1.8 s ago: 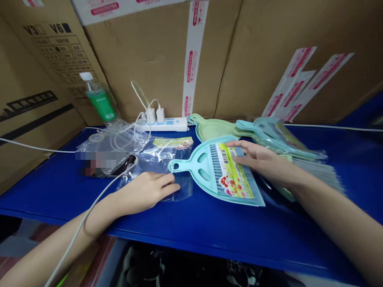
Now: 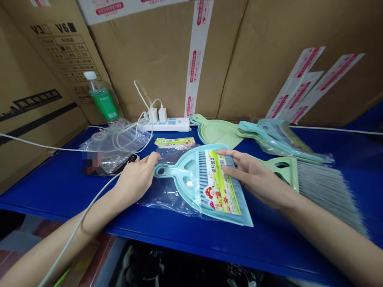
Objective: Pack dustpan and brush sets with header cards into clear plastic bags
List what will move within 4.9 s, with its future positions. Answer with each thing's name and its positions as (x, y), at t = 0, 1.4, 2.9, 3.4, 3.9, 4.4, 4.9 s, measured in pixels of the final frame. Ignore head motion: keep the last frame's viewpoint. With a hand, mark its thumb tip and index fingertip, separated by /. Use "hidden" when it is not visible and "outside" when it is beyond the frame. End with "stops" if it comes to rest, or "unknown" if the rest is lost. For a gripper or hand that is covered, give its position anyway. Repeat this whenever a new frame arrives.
light blue dustpan and brush set with header card: (205, 182) (199, 184) (186, 181) (181, 181) (174, 179) stops
clear plastic bag: (172, 183) (176, 185) (182, 188) stops
left hand: (149, 165)/(156, 162) (150, 165)/(155, 164) (140, 164)/(145, 165) (134, 163)/(141, 163) (130, 163)/(140, 163) (144, 166)/(150, 165) (147, 168)/(153, 165)
right hand: (217, 165)/(208, 151) (209, 171)/(212, 164) (209, 172)/(197, 164) (211, 171)/(197, 164) (211, 171)/(198, 164) (212, 173)/(203, 163) (215, 166)/(206, 162)

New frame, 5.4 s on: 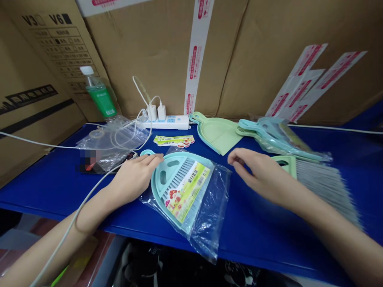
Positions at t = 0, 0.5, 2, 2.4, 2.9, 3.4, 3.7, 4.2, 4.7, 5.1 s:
light blue dustpan and brush set with header card: (178, 183) (187, 184) (189, 183) (190, 181) (191, 177) (191, 173) stops
clear plastic bag: (187, 196) (195, 205) (196, 204) (196, 202) (196, 194) (195, 187) stops
left hand: (152, 168)/(162, 163) (152, 167)/(164, 162) (164, 171)/(167, 165) (176, 242)/(186, 204) (170, 206)/(186, 199) (170, 197)/(180, 192) (168, 195)/(178, 193) (170, 195)/(171, 197) (173, 198)/(171, 199) (174, 199)/(168, 203)
right hand: (231, 165)/(225, 169) (230, 186)/(212, 168) (226, 197)/(205, 166) (228, 199)/(203, 167) (226, 196)/(206, 166) (221, 195)/(202, 179) (221, 192)/(207, 189) (220, 191)/(224, 199) (219, 193)/(224, 200) (222, 197)/(226, 202)

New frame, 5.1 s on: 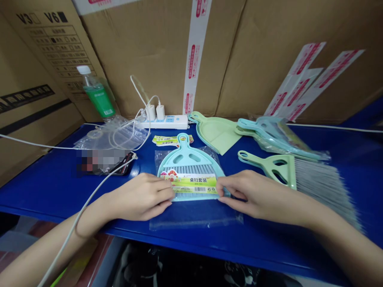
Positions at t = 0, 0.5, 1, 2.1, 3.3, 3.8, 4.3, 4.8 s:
light blue dustpan and brush set with header card: (189, 173) (189, 173) (191, 173) (195, 173) (197, 174) stops
clear plastic bag: (193, 187) (193, 187) (193, 187) (195, 182) (198, 178) stops
left hand: (173, 199)/(168, 204) (173, 204)/(164, 207) (173, 199)/(167, 204) (171, 191)/(168, 196) (171, 190)/(173, 196) (170, 186)/(170, 192) (172, 187)/(166, 195) (170, 182)/(168, 188)
right hand: (221, 197)/(225, 202) (218, 195)/(227, 202) (218, 183)/(224, 183) (220, 199)/(225, 188) (227, 203)/(231, 191) (215, 205)/(221, 206) (220, 193)/(227, 204) (217, 185)/(218, 189)

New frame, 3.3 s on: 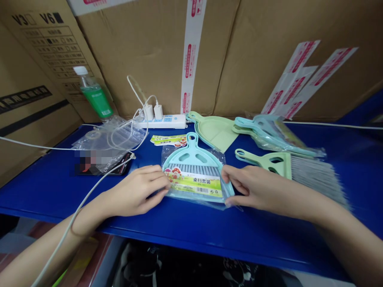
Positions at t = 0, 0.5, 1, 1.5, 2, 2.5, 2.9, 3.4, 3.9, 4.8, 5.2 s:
left hand: (168, 188)/(170, 195) (167, 185)/(167, 191) (169, 186)/(164, 194) (167, 181)/(165, 187) (160, 178)/(168, 178) (163, 180)/(187, 182) (165, 181)/(188, 183) (155, 177)/(175, 181) (152, 171)/(166, 181) (150, 171)/(161, 180) (153, 171)/(162, 178)
right hand: (223, 200)/(228, 189) (212, 203)/(218, 204) (216, 191)/(223, 202) (214, 183)/(215, 187) (219, 183)/(213, 184) (219, 179)/(207, 180) (209, 189)/(190, 187) (222, 185)/(202, 191) (231, 184)/(214, 193) (231, 180)/(232, 194) (228, 182)/(233, 196)

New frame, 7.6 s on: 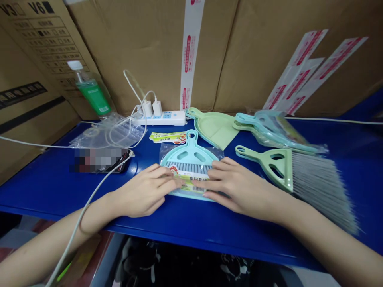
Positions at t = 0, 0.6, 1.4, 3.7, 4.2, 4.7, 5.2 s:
light blue dustpan and brush set with header card: (192, 171) (192, 172) (193, 173) (293, 124) (286, 124) stops
clear plastic bag: (192, 173) (193, 174) (195, 176) (296, 126) (290, 126) stops
left hand: (159, 192)/(182, 188) (153, 175)/(162, 183) (162, 198)/(168, 210) (168, 197)/(179, 195) (168, 197)/(179, 195) (170, 198)/(180, 196) (171, 198)/(178, 197)
right hand: (203, 192)/(189, 186) (218, 186)/(233, 198) (226, 165)/(227, 161) (305, 124)/(295, 128) unknown

